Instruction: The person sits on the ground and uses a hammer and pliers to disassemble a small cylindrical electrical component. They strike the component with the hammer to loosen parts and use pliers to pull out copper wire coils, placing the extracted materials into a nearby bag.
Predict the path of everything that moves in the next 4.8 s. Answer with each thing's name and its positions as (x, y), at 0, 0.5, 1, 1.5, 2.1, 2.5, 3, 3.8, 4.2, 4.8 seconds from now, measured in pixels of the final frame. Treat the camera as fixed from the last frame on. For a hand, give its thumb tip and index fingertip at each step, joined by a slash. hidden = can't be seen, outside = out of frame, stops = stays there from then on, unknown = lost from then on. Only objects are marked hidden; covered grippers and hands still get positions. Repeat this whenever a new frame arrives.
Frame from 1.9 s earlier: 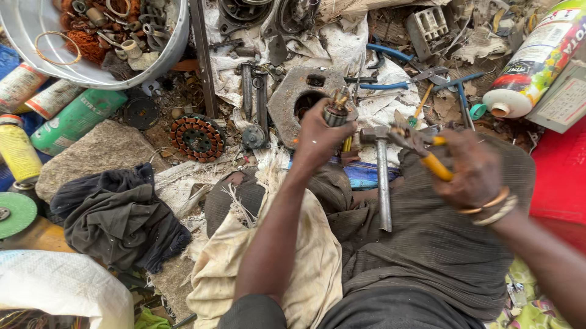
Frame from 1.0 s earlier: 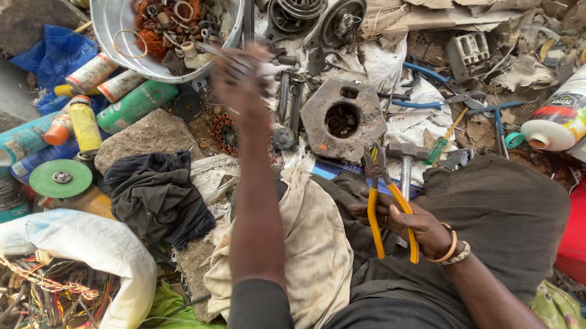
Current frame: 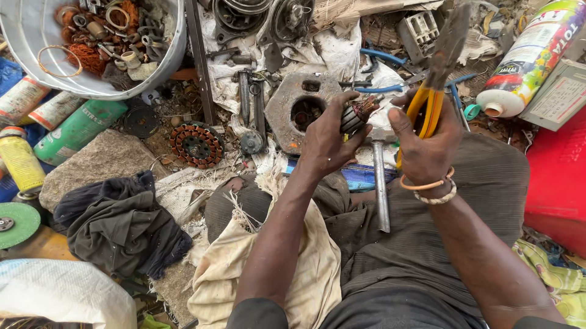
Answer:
small cylindrical motor armature: (357, 113) (350, 114) (350, 116) (352, 123) (348, 113) (351, 113) (349, 120) (345, 114) (345, 106) (351, 129)
yellow-handled cutting pliers: (432, 90) (398, 173) (397, 178) (394, 189) (389, 171) (391, 166) (391, 148) (385, 166) (380, 157) (394, 155)
left hand: (367, 131)/(353, 99) (345, 123)/(345, 95) (338, 113)/(342, 97) (346, 113)/(345, 103) (336, 110)/(343, 96) (338, 106)/(340, 96) (353, 140)/(347, 120) (341, 123)/(337, 100) (334, 107)/(331, 97) (356, 151)/(352, 135)
right hand: (392, 111)/(407, 97) (415, 189)/(393, 157) (421, 190)/(388, 167) (415, 199)/(377, 187) (392, 186)/(379, 184) (398, 179)/(380, 179) (390, 156)/(395, 126) (382, 182)/(377, 170) (375, 171)/(381, 140) (389, 166)/(395, 134)

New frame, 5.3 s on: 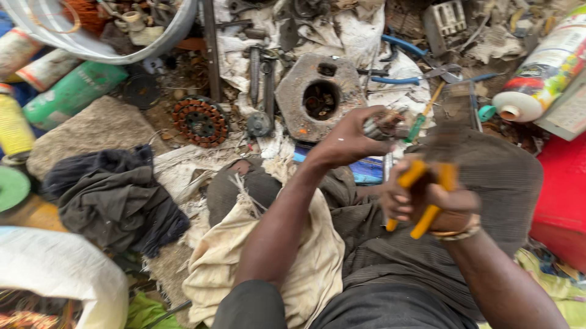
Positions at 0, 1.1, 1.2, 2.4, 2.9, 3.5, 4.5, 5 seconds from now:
small cylindrical motor armature: (383, 126) (339, 87) (339, 96) (355, 109) (364, 105) (377, 123) (366, 115) (370, 115)
yellow-handled cutting pliers: (427, 178) (401, 115) (398, 146) (438, 170) (426, 154) (402, 125) (414, 143) (395, 175)
left hand: (393, 146)/(388, 108) (347, 100)/(336, 75) (352, 105)/(339, 80) (360, 119)/(352, 96) (370, 118)/(361, 95) (358, 122)/(367, 111) (368, 135)/(364, 102) (381, 135)/(376, 102)
right hand: (432, 192)/(398, 172) (388, 128)/(385, 128) (397, 161)/(389, 148) (424, 174)/(430, 155) (408, 165)/(410, 158) (391, 136)/(405, 110) (413, 155)/(406, 141) (413, 193)/(387, 163)

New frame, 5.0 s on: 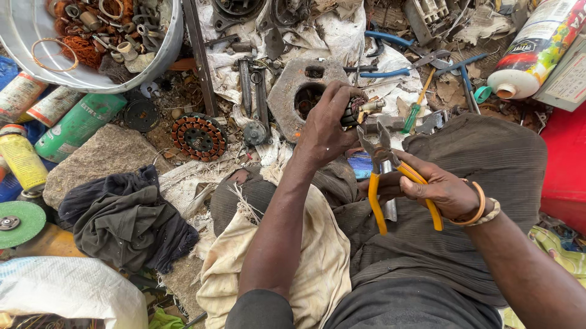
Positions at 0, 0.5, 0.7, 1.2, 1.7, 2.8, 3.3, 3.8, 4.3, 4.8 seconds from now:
small cylindrical motor armature: (356, 110) (357, 118) (358, 121) (362, 126) (359, 138) (332, 106) (324, 93) (318, 101) stops
yellow-handled cutting pliers: (388, 166) (384, 167) (387, 164) (389, 164) (395, 158) hidden (425, 54) (351, 177) stops
long yellow-handled screwdriver: (351, 128) (351, 128) (351, 128) (351, 128) (351, 128) (351, 128) (351, 128) (351, 128) (351, 128) (363, 97)
left hand: (369, 128)/(360, 97) (358, 132)/(359, 103) (357, 128)/(349, 103) (369, 136)/(366, 108) (360, 137)/(353, 117) (329, 117)/(320, 104) (348, 110)/(330, 82) (323, 95)/(323, 89) (312, 83)/(327, 98) (312, 81)/(331, 93)
right hand: (406, 183)/(380, 155) (399, 177)/(361, 181) (389, 174)/(376, 174) (405, 167)/(365, 175) (397, 167)/(399, 163) outside (411, 87)/(418, 36) (353, 180)/(342, 176) (362, 122)/(366, 118) (360, 111)/(364, 102)

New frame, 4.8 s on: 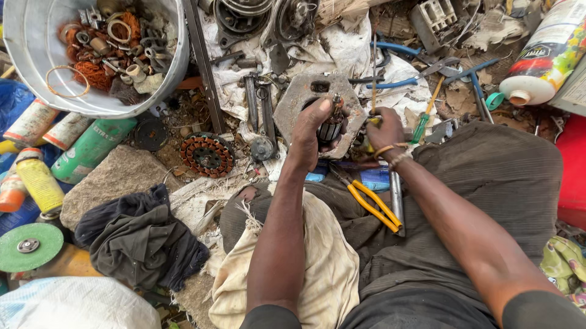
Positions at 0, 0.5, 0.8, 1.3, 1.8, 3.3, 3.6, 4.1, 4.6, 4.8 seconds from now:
small cylindrical motor armature: (331, 122) (317, 102) (316, 104) (325, 106) (305, 101) (334, 119) (341, 119) (350, 122) (352, 129) (353, 133)
yellow-handled cutting pliers: (362, 194) (362, 194) (362, 194) (362, 194) (362, 194) (381, 153) (379, 149) (386, 151) (391, 167) (392, 175)
long yellow-handled screwdriver: (374, 111) (383, 164) (382, 170) (391, 173) (425, 114) (420, 89) stops
left hand: (324, 105)/(343, 113) (343, 112)/(319, 83) (343, 113)/(321, 84) (348, 112)/(327, 95) (322, 103)/(311, 98) (353, 120)/(343, 103) (349, 120)/(345, 99) (354, 124)/(346, 101) (365, 139)/(353, 121) (371, 151)/(364, 129)
right hand: (371, 125)/(375, 115) (400, 197)/(395, 169) (403, 205)/(395, 178) (417, 197)/(398, 175) (427, 143)/(426, 123) (371, 163)/(381, 124) (373, 159)/(380, 124) (378, 153)/(384, 129) (386, 171)/(376, 175) (391, 177)/(373, 187)

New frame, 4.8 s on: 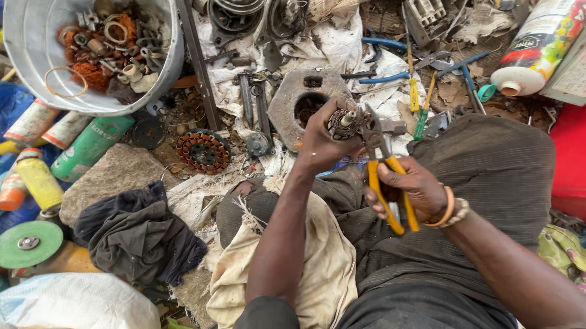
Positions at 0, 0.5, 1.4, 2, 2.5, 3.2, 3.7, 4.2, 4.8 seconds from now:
small cylindrical motor armature: (343, 124) (344, 124) (299, 111) (294, 105) (183, 106) (181, 105) (323, 129) (399, 175) (398, 191)
yellow-handled cutting pliers: (382, 164) (379, 163) (322, 31) outside (261, 52) (308, 110) (365, 182) (379, 189) (401, 201)
left hand: (362, 142)/(354, 120) (363, 145)/(345, 105) (265, 104)/(293, 94) (257, 93)/(299, 79) (180, 89)/(190, 90) (137, 107)/(168, 75) (305, 135)/(326, 113) (423, 193)/(419, 173) (418, 183)/(402, 175)
right hand: (382, 167)/(365, 178) (380, 164)/(364, 177) (312, 48)/(325, 41) (234, 6)/(229, 6) unknown

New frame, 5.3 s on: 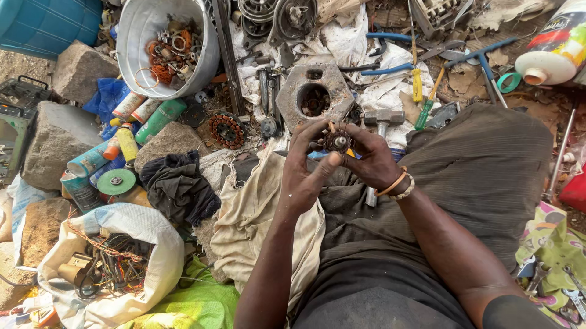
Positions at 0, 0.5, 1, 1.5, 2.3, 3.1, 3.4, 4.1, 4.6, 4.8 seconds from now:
small cylindrical motor armature: (338, 142) (332, 142) (326, 145) (319, 143) (322, 145) outside hidden hidden hidden hidden
left hand: (338, 157)/(327, 125) (346, 163)/(322, 127) (323, 152)/(321, 132) (301, 142)/(320, 137) (327, 161)/(318, 136) (299, 175)/(292, 162) (278, 189)/(256, 179) (274, 228)/(244, 213) (231, 169)/(222, 164) (246, 125)/(238, 121)
right hand: (335, 161)/(334, 125) (334, 162)/(335, 128) (327, 176)/(331, 133) (326, 180)/(326, 133) (329, 170)/(328, 137) (560, 23)/(540, 37) (528, 19)/(508, 37) (388, 121)/(394, 92) (369, 106)/(372, 104) (371, 102)/(374, 101)

